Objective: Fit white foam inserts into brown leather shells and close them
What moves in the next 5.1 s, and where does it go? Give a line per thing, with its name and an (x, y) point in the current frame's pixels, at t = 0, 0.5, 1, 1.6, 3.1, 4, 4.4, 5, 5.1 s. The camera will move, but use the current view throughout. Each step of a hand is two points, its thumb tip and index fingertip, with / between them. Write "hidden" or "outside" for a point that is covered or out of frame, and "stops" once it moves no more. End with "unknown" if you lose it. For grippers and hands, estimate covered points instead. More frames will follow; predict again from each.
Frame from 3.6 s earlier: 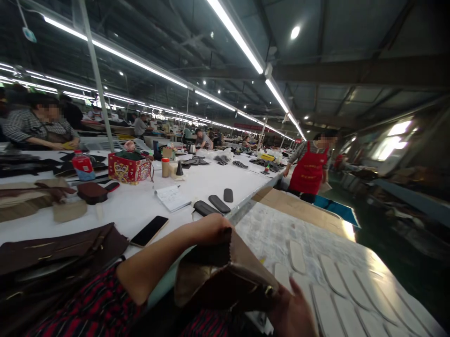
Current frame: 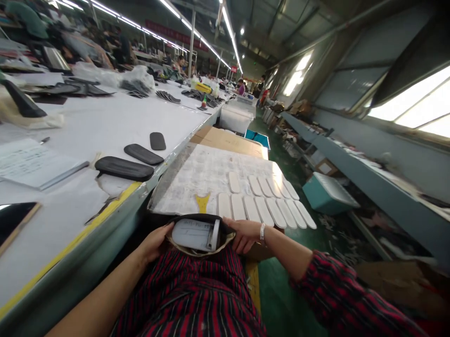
brown leather shell: (200, 253) (200, 250) (200, 252) (200, 220) (205, 241) (206, 243) (204, 239) stops
left hand: (178, 225)/(182, 226) (178, 226)/(181, 225) (176, 226)/(180, 224) (177, 223)/(182, 226) (185, 229)/(180, 231) (179, 234)/(175, 239) (185, 238)/(174, 237) (176, 230)/(168, 241) (176, 230)/(169, 241)
right hand: (225, 217)/(227, 233) (225, 237)/(229, 241) (219, 216)/(224, 238) (214, 228)/(226, 234) (229, 239)/(236, 245) (232, 251)/(229, 249) (237, 243)/(237, 251) (238, 241)/(236, 249) (235, 239)/(235, 245)

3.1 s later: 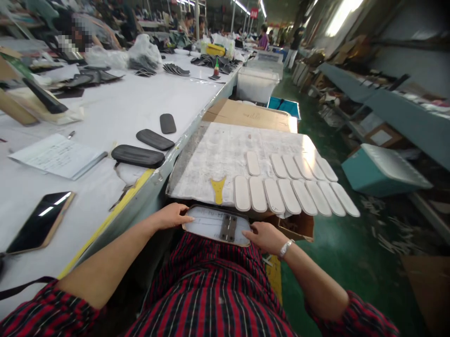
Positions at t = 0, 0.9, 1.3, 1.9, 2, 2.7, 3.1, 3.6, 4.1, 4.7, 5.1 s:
left hand: (195, 220)/(191, 220) (190, 224)/(187, 228) (196, 228)/(187, 225) (187, 219)/(181, 229) (188, 219)/(182, 229) (188, 216)/(182, 224) (183, 215)/(180, 223) (187, 216)/(181, 224) (188, 213)/(186, 219) (194, 225)/(185, 238) (193, 224)/(183, 234)
right hand: (244, 231)/(252, 236) (248, 242)/(245, 239) (253, 234)/(254, 242) (255, 231)/(252, 240) (251, 230)/(252, 235) (249, 235)/(255, 246) (247, 241)/(250, 246) (245, 246)/(245, 256) (245, 244)/(246, 250) (246, 235)/(251, 256) (247, 244)/(247, 252)

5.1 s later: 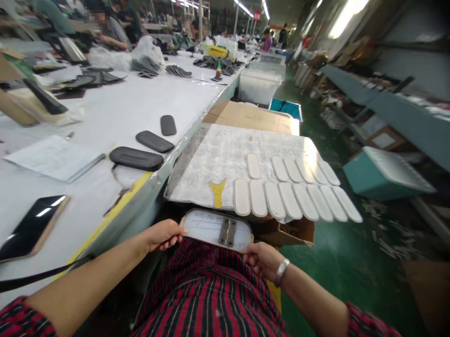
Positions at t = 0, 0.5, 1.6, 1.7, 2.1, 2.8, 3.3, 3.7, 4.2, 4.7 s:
brown leather shell: (217, 233) (211, 237) (211, 237) (213, 221) (217, 239) (216, 239) (216, 237) (211, 233) stops
white oval foam insert: (241, 197) (241, 197) (233, 221) (225, 244) (219, 233) (217, 233) (217, 232) (213, 228) stops
left hand: (188, 229)/(178, 240) (180, 207)/(181, 214) (172, 206)/(182, 204) (179, 218)/(186, 213) (183, 235)/(186, 217) (188, 224)/(188, 216) (188, 228)/(188, 206) (229, 265)/(240, 235) (226, 255)/(242, 240) (228, 263)/(242, 239)
right hand: (245, 251)/(244, 259) (256, 221)/(256, 235) (261, 222)/(255, 219) (253, 238)/(247, 235) (238, 232)/(239, 233) (236, 230)/(239, 234) (237, 230)/(240, 233) (242, 222)/(245, 218) (257, 228)/(258, 236) (243, 214)/(242, 220)

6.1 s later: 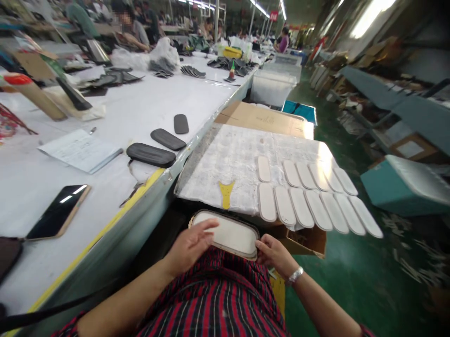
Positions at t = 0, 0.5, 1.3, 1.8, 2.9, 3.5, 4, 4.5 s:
white oval foam insert: (225, 233) (223, 230) (231, 236) (223, 234) (225, 234) (225, 231) (219, 232) (215, 229)
left hand: (210, 236)/(215, 221) (199, 219)/(194, 219) (239, 239)/(251, 230) (207, 221)/(218, 214) (223, 272)/(232, 250) (230, 248)/(233, 249) (194, 243)/(186, 207) (202, 235)/(197, 210)
right hand: (255, 241)/(262, 247) (256, 240)/(263, 245) (249, 254)/(248, 227) (228, 217)/(218, 217) (246, 274)/(245, 260) (248, 253)/(248, 255) (231, 262)/(234, 217) (208, 245)/(213, 204)

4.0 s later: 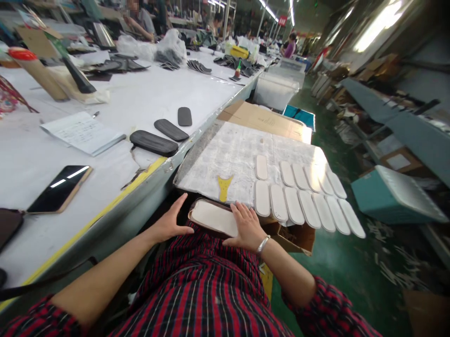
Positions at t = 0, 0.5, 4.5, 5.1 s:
yellow Y-shaped tool: (224, 187) (224, 187) (271, 239) (257, 232)
left hand: (192, 226)/(186, 193) (201, 219)/(197, 197) (207, 265)/(209, 244) (237, 246)/(247, 219)
right hand: (226, 245)/(231, 206) (205, 229)/(212, 194) (277, 240)/(269, 236) (261, 217)/(261, 226)

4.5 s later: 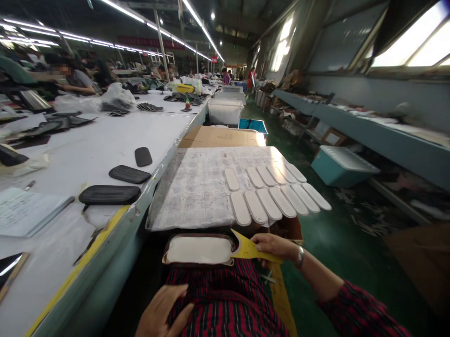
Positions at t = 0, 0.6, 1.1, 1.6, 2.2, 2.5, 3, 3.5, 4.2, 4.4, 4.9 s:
yellow Y-shaped tool: (252, 249) (239, 248) (236, 249) (244, 264) (236, 255) (236, 245) (243, 255) (244, 259) (193, 231) (186, 231) (197, 240)
left hand: (189, 313)/(187, 287) (224, 272)/(226, 238) (227, 271)/(226, 233) (223, 267)/(225, 233) (225, 270)/(225, 226) (222, 267)/(223, 226) (220, 267)/(217, 232) (201, 263)/(198, 227) (155, 242)/(173, 236) (154, 241)/(177, 238) (172, 242)/(178, 235)
right hand: (255, 248)/(250, 247) (237, 232)/(241, 240) (235, 235)/(238, 244) (246, 244)/(249, 253) (240, 243)/(242, 251) (236, 230)/(240, 236) (241, 239)/(245, 248) (243, 241)/(249, 253) (178, 222)/(192, 227) (169, 228)/(183, 229) (179, 235)/(192, 238)

